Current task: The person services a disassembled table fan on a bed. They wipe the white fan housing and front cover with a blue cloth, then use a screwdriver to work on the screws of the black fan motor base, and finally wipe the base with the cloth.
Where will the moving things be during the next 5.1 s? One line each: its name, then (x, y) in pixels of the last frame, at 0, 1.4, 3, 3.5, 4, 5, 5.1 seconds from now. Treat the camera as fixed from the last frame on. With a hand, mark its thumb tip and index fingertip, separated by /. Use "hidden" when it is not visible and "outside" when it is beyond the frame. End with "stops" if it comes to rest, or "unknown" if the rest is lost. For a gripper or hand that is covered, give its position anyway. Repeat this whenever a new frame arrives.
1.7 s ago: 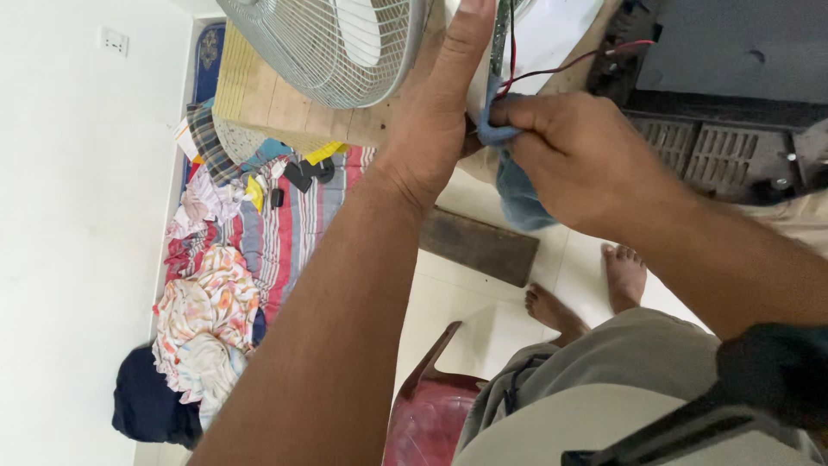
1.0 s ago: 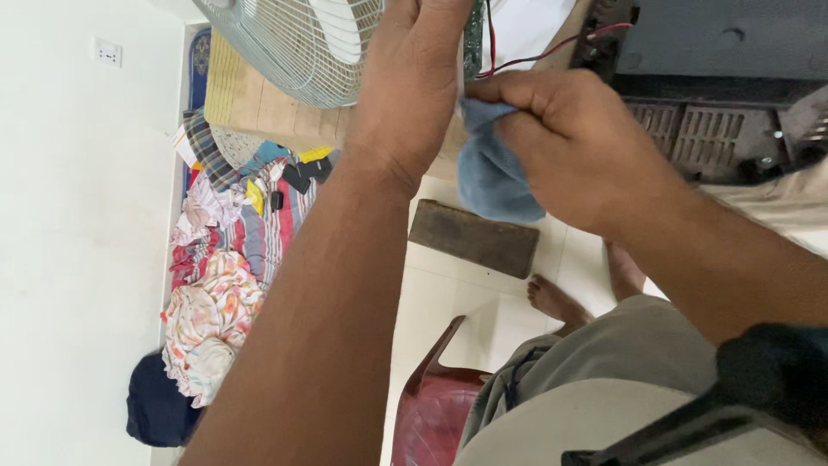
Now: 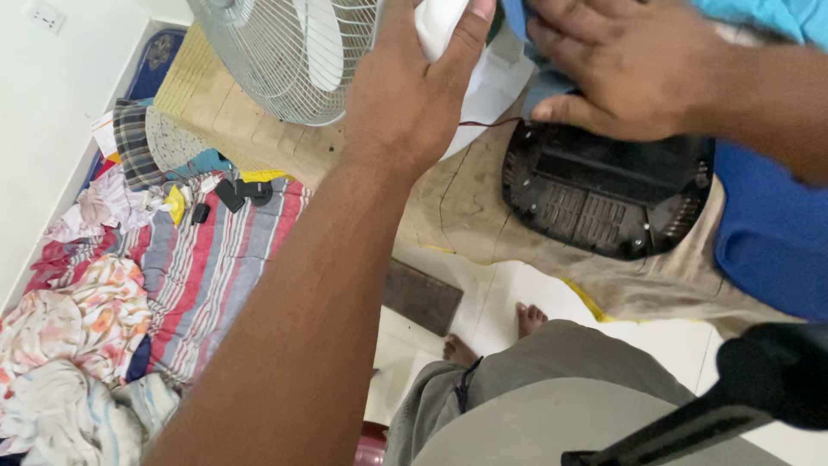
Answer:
blue cleaning cloth: hidden outside hidden hidden (551, 18) outside outside
white table fan with open base housing: (479, 71) outside outside outside outside outside outside
left hand: (485, 10)/outside (452, 41)/outside (462, 12)/outside (468, 15)/outside (462, 22)/outside (464, 28)/outside (495, 7)/outside

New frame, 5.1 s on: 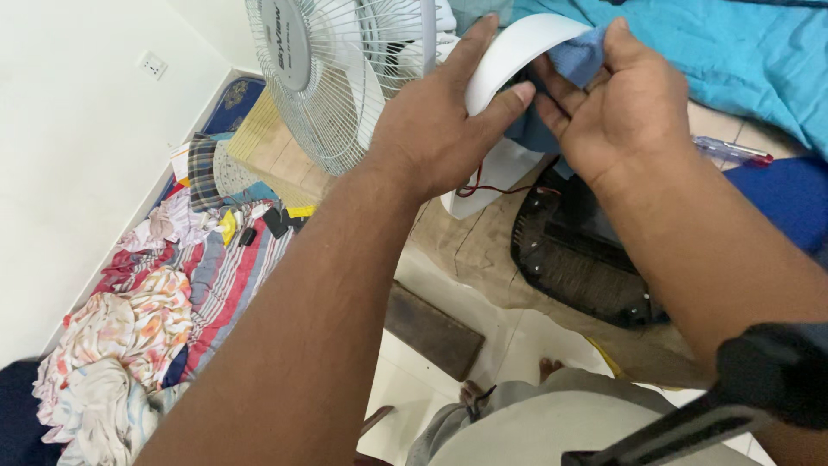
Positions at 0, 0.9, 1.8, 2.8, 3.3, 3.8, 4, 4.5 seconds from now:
blue cleaning cloth: (576, 60) (564, 48) (555, 75) (584, 102) (581, 55) (557, 88) (561, 126) (580, 117)
left hand: (523, 99)/(489, 17) (534, 90)/(493, 22) (529, 98)/(497, 30) (522, 95)/(483, 33) (533, 76)/(491, 27) (529, 84)/(489, 27) (528, 85)/(492, 27) (515, 80)/(488, 28)
right hand: (619, 15)/(579, 19) outside (644, 38)/(545, 27) (559, 67)/(493, 86) (642, 3)/(488, 46) (587, 79)/(569, 101) (599, 103)/(582, 99) (496, 73)/(488, 54)

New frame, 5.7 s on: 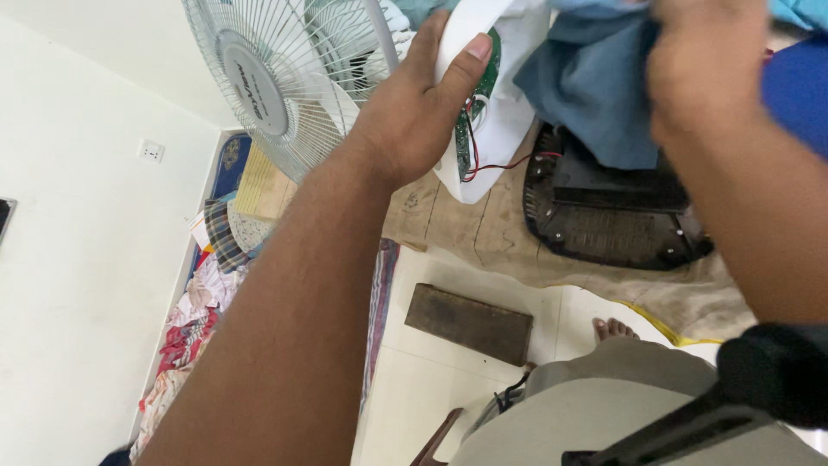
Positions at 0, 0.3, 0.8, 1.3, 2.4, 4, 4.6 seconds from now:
blue cleaning cloth: (598, 80) (551, 69) (565, 82) (592, 61) (531, 93) outside (621, 146)
white table fan with open base housing: (492, 84) (468, 48) (477, 83) (494, 82) (488, 54) (498, 78) (485, 157)
black fan base plate with battery: (615, 197) (615, 197) (615, 197) (615, 197) (615, 197) (615, 197) (577, 180)
left hand: (484, 47)/(436, 12) (486, 44)/(434, 3) (490, 45)/outside (493, 44)/outside (507, 41)/(457, 3) (506, 61)/(456, 37) (645, 227)/(541, 180)
right hand: outside (455, 65)/outside outside (612, 11)/outside (519, 114)/(509, 66) outside (681, 180)/(633, 131)

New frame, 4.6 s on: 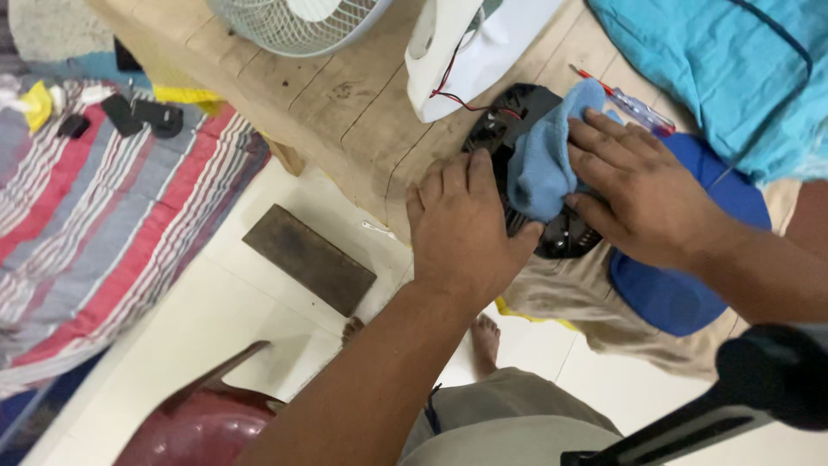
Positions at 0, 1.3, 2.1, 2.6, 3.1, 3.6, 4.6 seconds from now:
blue cleaning cloth: (550, 155) (507, 129) (502, 135) (547, 170) (636, 129) (575, 184) (604, 202)
black fan base plate with battery: (517, 162) (463, 164) (487, 178) (500, 166) (524, 171) stops
left hand: (536, 229)/(479, 150) (524, 227)/(433, 170) (530, 228)/(439, 165) (502, 234)/(423, 145) (536, 199)/(441, 117) (559, 192)/(484, 102) (549, 198)/(483, 97)
right hand: (575, 203)/(565, 147) (520, 213)/(483, 169) (529, 170)/(513, 118) (593, 178)/(571, 150) (632, 88)/(624, 99) (525, 100)/(524, 86) (537, 109)/(533, 101)

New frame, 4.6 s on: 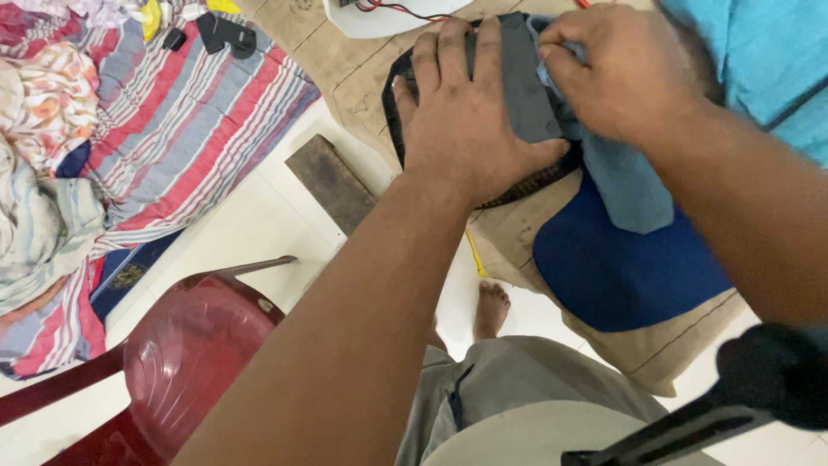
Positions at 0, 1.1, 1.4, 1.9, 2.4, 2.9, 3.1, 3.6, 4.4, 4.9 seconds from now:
blue cleaning cloth: (618, 168) (629, 177) (631, 165) (634, 174) (664, 99) (723, 92) (723, 140) (626, 146) (435, 59) (573, 68)
black fan base plate with battery: (511, 104) (507, 108) (510, 105) (512, 107) (519, 103) (523, 101) (528, 100) (544, 70) (451, 117) (474, 92)
left hand: (550, 153)/(485, 17) (544, 156)/(481, 24) (549, 155)/(480, 23) (553, 155)/(487, 20) (558, 150)/(490, 17) (557, 151)/(494, 16) (542, 157)/(507, 11) outside (360, 70)/(429, 38) (401, 21)/(474, 19)
right hand: (552, 39)/(555, 30) (539, 78)/(514, 41) (571, 81)/(552, 69) (566, 88)/(557, 66) (601, 74)/(585, 56) (647, 35)/(622, 46) (706, 77)/(673, 84) (685, 74)/(639, 80) (554, 73)/(524, 61) (626, 16)/(593, 21)

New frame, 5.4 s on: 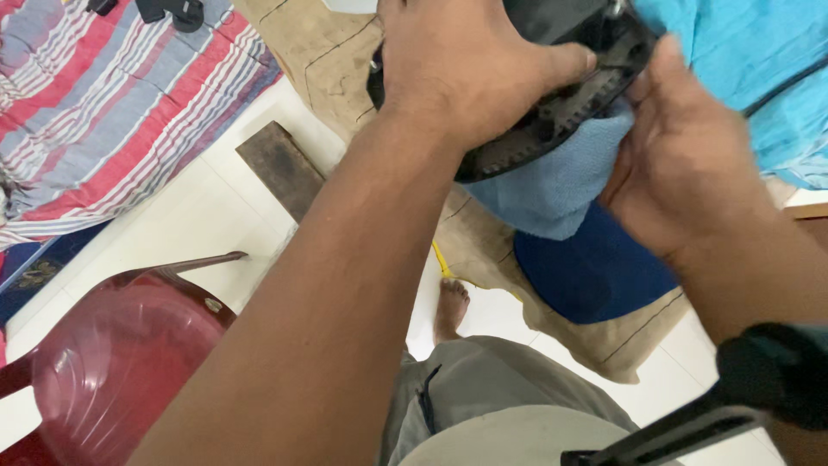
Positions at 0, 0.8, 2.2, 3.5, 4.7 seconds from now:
blue cleaning cloth: (559, 175) (660, 171) (547, 191) (501, 218) (503, 227)
black fan base plate with battery: (550, 91) (471, 97) (499, 80) (504, 116) (500, 114)
left hand: (577, 65)/outside (438, 76)/outside (399, 123)/(397, 82) (420, 106)/(459, 70) (426, 89)/(424, 92)
right hand: (669, 39)/(576, 60) (724, 124)/(697, 145) (423, 139)/(425, 124) (515, 217)/(525, 198) (532, 215)/(533, 200)

